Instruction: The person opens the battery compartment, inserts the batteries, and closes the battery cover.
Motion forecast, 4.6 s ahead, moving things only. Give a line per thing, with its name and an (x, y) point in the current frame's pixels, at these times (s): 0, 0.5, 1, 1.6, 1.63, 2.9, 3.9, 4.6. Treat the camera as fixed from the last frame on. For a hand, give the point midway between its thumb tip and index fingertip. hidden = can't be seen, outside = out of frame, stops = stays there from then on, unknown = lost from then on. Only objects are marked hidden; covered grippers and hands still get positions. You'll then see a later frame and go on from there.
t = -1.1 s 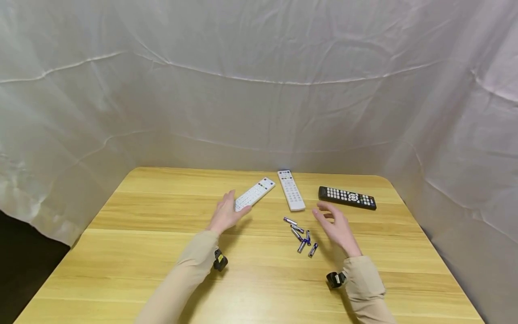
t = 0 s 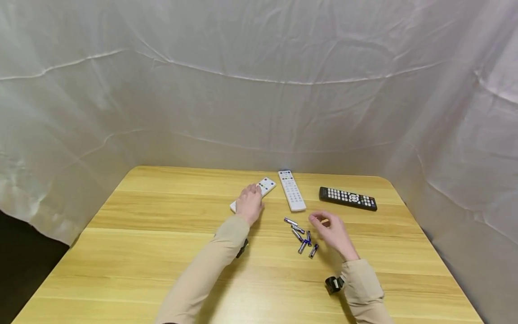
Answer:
left hand: (262, 195) (258, 195) (258, 197) (256, 196) (256, 196) (255, 188) (252, 192) (251, 196)

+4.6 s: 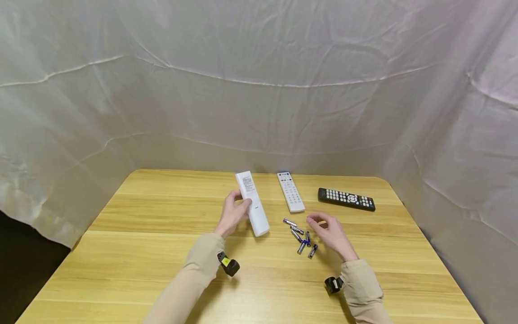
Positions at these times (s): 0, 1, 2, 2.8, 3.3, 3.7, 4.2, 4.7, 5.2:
white remote control: (253, 203) (255, 213) (259, 221) (261, 224) stops
white battery cover: (259, 221) (265, 229) (268, 239) (270, 242) stops
left hand: (250, 197) (249, 204) (254, 212) (256, 215) stops
right hand: (309, 219) (310, 221) (279, 232) (268, 235) stops

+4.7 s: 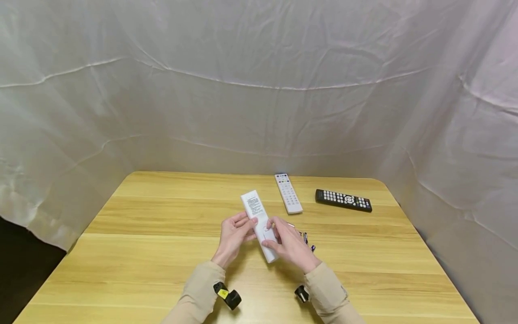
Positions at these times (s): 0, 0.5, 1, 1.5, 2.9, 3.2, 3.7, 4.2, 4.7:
white battery cover: (270, 242) (271, 240) (272, 238) (277, 235) (313, 222) (321, 223) (330, 224) (335, 231) (335, 237)
right hand: (267, 237) (268, 238) (269, 237) (276, 234) (312, 220) (319, 220) (328, 222) (334, 227) (335, 233)

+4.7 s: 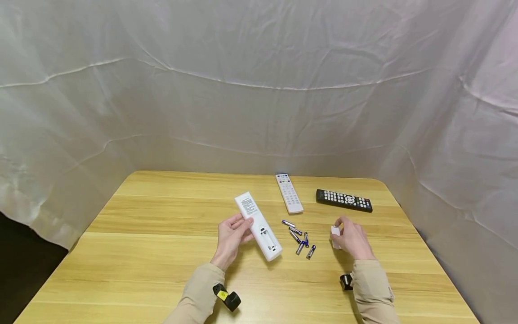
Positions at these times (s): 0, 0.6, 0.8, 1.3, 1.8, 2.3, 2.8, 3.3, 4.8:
blue and silver battery: (311, 252) (311, 252) (311, 252) (311, 252) (311, 252) (311, 252) (312, 251) (313, 249) (313, 242)
right hand: (336, 233) (338, 234) (338, 234) (336, 234) (316, 247) (311, 253) (311, 254) (312, 254) (313, 246)

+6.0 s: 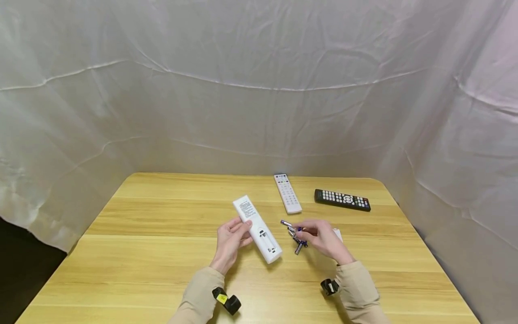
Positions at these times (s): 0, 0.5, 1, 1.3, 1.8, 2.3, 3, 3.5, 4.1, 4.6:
blue and silver battery: (298, 231) (282, 234) (271, 238) stops
right hand: (296, 231) (283, 234) (271, 236) (269, 237) (267, 240) stops

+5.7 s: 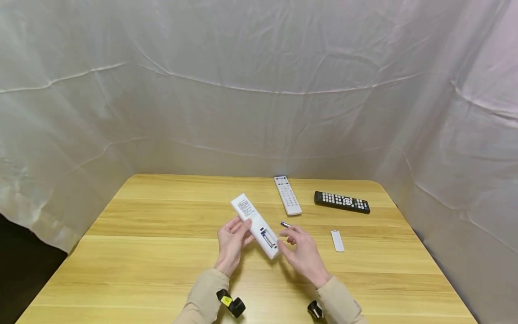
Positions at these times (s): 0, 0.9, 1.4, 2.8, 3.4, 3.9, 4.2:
blue and silver battery: (305, 241) (305, 241) (304, 239) (307, 238) (306, 233) (295, 230) (292, 230)
right hand: (280, 240) (309, 233) (305, 237) (308, 238) (307, 231) (297, 233) (294, 233)

